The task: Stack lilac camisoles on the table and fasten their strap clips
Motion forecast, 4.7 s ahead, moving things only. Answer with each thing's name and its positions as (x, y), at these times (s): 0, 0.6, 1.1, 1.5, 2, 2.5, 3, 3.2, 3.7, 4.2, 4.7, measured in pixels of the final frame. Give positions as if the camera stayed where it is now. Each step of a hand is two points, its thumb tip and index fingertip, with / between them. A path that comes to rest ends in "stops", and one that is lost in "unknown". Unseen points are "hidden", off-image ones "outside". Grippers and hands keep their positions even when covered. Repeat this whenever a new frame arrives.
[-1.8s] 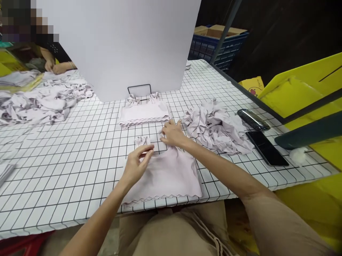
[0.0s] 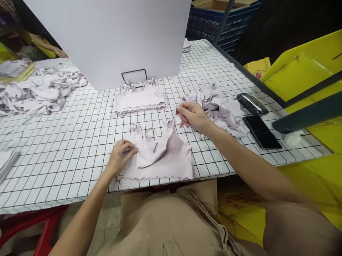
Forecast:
left hand: (136, 149)/(134, 149) (133, 167)/(130, 151) (124, 169)/(129, 165) (132, 168)/(131, 151) (148, 136)/(151, 133) (173, 140)/(177, 141) (180, 141)/(179, 141) (179, 140)/(179, 141) (172, 144)/(176, 146) (179, 141)/(183, 143) (181, 136)/(184, 136)
right hand: (176, 108)/(178, 114) (179, 161)/(174, 143) (172, 145)/(167, 143) (140, 118)/(137, 119) (163, 120)/(165, 121) (175, 151)/(174, 152) (171, 151)/(174, 154) (174, 169)/(174, 173) (178, 148)/(174, 151) (180, 135)/(167, 134) (181, 133)/(172, 135)

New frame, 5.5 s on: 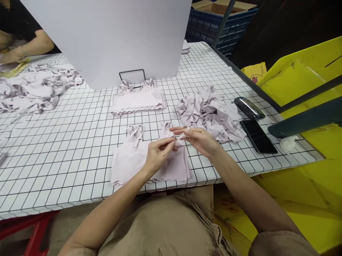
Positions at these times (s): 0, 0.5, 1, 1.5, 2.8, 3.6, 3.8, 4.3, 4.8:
left hand: (178, 144)/(179, 141) (170, 148)/(169, 149) (169, 148)/(167, 149) (164, 154)/(162, 149) (163, 151)/(160, 154) (163, 151)/(160, 154) (163, 151)/(161, 154) (163, 151)/(161, 154) (159, 152)/(158, 154)
right hand: (182, 131)/(175, 135) (181, 130)/(173, 135) (169, 147)/(164, 143) (169, 142)/(169, 145) (160, 148)/(162, 152) (160, 148)/(162, 152) (159, 149)/(162, 152) (159, 149)/(162, 152) (162, 152)/(162, 153)

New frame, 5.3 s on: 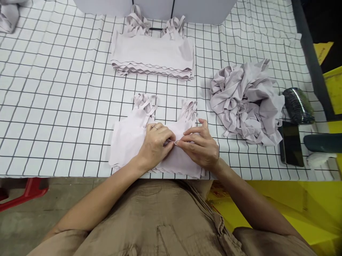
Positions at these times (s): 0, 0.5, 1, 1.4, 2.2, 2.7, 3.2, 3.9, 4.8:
lilac camisole: (157, 147) (157, 147) (157, 148) (156, 148) (157, 148) (158, 147) (160, 148) (163, 148) (162, 154)
left hand: (172, 137)/(173, 143) (173, 137)/(173, 143) (173, 137)/(173, 142) (172, 137)/(173, 142) (173, 139)/(174, 144) (176, 139)/(174, 141) (175, 139)/(174, 140) (172, 142)/(180, 128) (190, 129)/(184, 114)
right hand: (182, 142)/(176, 146) (182, 142)/(177, 145) (182, 141)/(176, 145) (181, 141)/(177, 146) (183, 142)/(176, 144) (182, 134)/(181, 141) (184, 128)/(187, 130) (191, 113)/(184, 101) unknown

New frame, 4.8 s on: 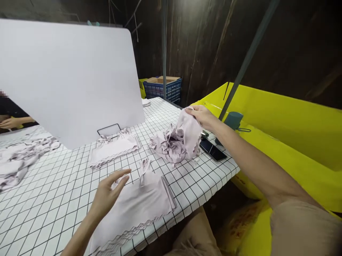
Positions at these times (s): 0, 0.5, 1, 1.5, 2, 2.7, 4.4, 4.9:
lilac camisole: (188, 132) (147, 111) (113, 139) (102, 152) (113, 155) (115, 157) (100, 172) (116, 152)
left hand: (130, 176)/(131, 171) (165, 133)/(161, 130) (73, 132)/(74, 133) (72, 164)/(72, 156) (58, 163)/(92, 158) (72, 156)/(66, 167) (98, 146)/(101, 151) (105, 157)/(105, 151)
right hand: (182, 110)/(185, 113) (150, 91)/(141, 78) (127, 121)/(128, 122) (127, 125)/(125, 130) (135, 119)/(134, 131) (142, 130)/(143, 135) (97, 156)/(101, 163) unknown

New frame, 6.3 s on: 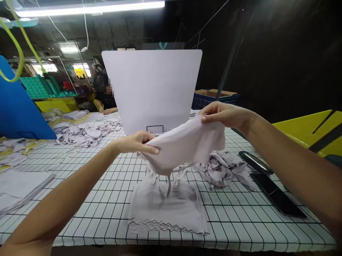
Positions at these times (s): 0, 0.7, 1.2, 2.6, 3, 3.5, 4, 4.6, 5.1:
lilac camisole: (182, 146) (166, 145) (166, 189) (170, 200) (164, 195) (167, 206) (168, 206) (167, 207) (160, 201)
left hand: (160, 154)/(155, 154) (142, 141)/(137, 135) (134, 193)/(139, 196) (156, 200)/(154, 180) (156, 200)/(154, 183) (154, 197)/(154, 183) stops
right hand: (199, 120)/(201, 125) (193, 148)/(190, 141) (197, 194)/(196, 198) (150, 159)/(151, 160) (151, 152)/(151, 154) (152, 186)/(153, 186) (148, 187)/(153, 181) (156, 197)/(159, 190) (154, 200)/(163, 200)

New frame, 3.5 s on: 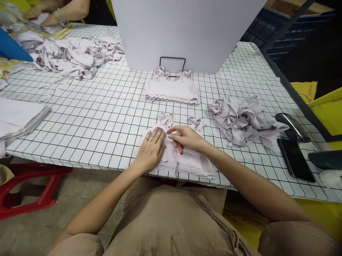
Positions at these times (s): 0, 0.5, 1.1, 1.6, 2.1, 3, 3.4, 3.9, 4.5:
left hand: (165, 146)/(165, 132) (161, 144)/(164, 132) (162, 144)/(164, 132) (163, 145)/(163, 131) (145, 126)/(147, 138) (162, 149)/(150, 145) (169, 148)/(168, 147) (166, 144)/(165, 146) (162, 136)/(160, 133)
right hand: (165, 136)/(166, 136) (159, 135)/(165, 130) (167, 146)/(171, 140) (170, 152)/(179, 152) (176, 142)/(177, 149) (173, 146)/(172, 146) (169, 138)/(169, 137) (166, 147)/(163, 140) (168, 129)/(167, 130)

